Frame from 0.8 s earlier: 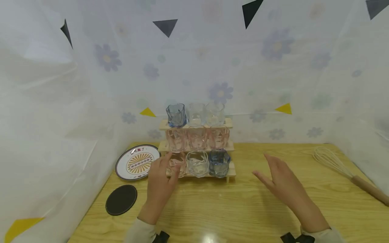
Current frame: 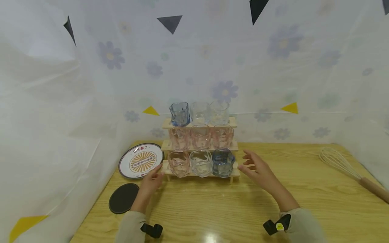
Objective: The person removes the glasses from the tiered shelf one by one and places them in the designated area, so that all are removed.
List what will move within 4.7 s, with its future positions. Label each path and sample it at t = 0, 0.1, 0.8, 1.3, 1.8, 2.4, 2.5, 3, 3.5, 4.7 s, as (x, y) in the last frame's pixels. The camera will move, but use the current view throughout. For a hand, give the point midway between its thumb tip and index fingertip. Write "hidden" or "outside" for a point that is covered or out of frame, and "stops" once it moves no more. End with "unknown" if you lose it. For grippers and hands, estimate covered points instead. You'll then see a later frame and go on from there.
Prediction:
dark blue-gray glass: (223, 164) (223, 164) (223, 164) (223, 163) (225, 163) (248, 161) (252, 160) (253, 155) (249, 146) (246, 143)
right hand: (242, 158) (239, 157) (227, 158) (225, 157) (227, 158) (252, 157) (256, 156) (257, 150) (252, 141) (251, 138)

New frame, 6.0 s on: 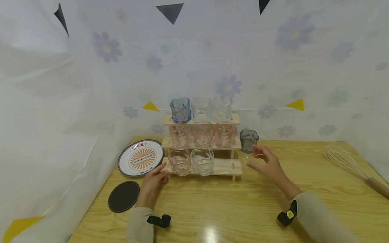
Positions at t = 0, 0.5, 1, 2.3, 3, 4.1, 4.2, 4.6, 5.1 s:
clear glass: (202, 162) (202, 162) (202, 162) (206, 163) (229, 165) (272, 153) (274, 151) (274, 145) (270, 143)
right hand: (251, 155) (225, 161) (210, 158) (207, 158) (233, 160) (279, 146) (279, 144) (280, 139) (275, 137)

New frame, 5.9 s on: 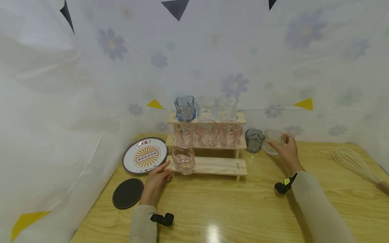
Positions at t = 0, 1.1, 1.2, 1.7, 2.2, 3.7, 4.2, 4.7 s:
right hand: (278, 138) (288, 132) (288, 131) (276, 140) (244, 153) (185, 156) stops

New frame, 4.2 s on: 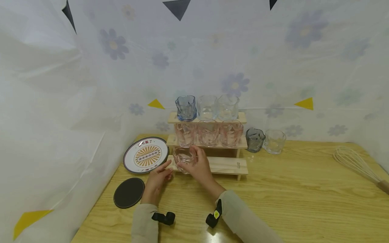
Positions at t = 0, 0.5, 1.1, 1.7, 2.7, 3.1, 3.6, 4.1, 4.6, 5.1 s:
pink glass: (185, 159) (187, 162) (205, 165) (243, 161) (301, 146) (300, 144) stops
right hand: (186, 155) (187, 157) (207, 162) (246, 156) (303, 142) (304, 139) (301, 143) (299, 144) (306, 137) (304, 127)

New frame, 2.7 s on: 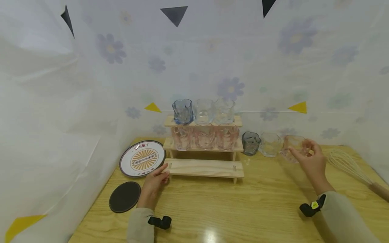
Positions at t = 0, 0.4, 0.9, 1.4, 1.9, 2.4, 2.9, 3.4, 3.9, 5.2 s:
right hand: (298, 145) (298, 142) (295, 145) (294, 147) (300, 140) (298, 130) (278, 128) (250, 132) (234, 132) (236, 132)

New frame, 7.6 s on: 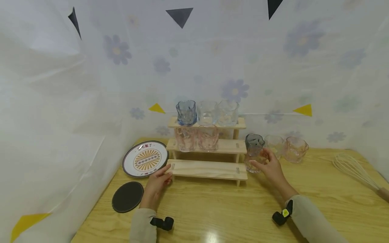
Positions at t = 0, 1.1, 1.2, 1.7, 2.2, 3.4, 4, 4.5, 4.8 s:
pink glass: (208, 138) (208, 138) (208, 138) (208, 138) (208, 138) (208, 137) (213, 140) (226, 146) (237, 148)
right hand: (259, 154) (266, 148) (267, 146) (253, 141) (231, 137) (209, 130) (213, 133) (227, 139) (239, 140)

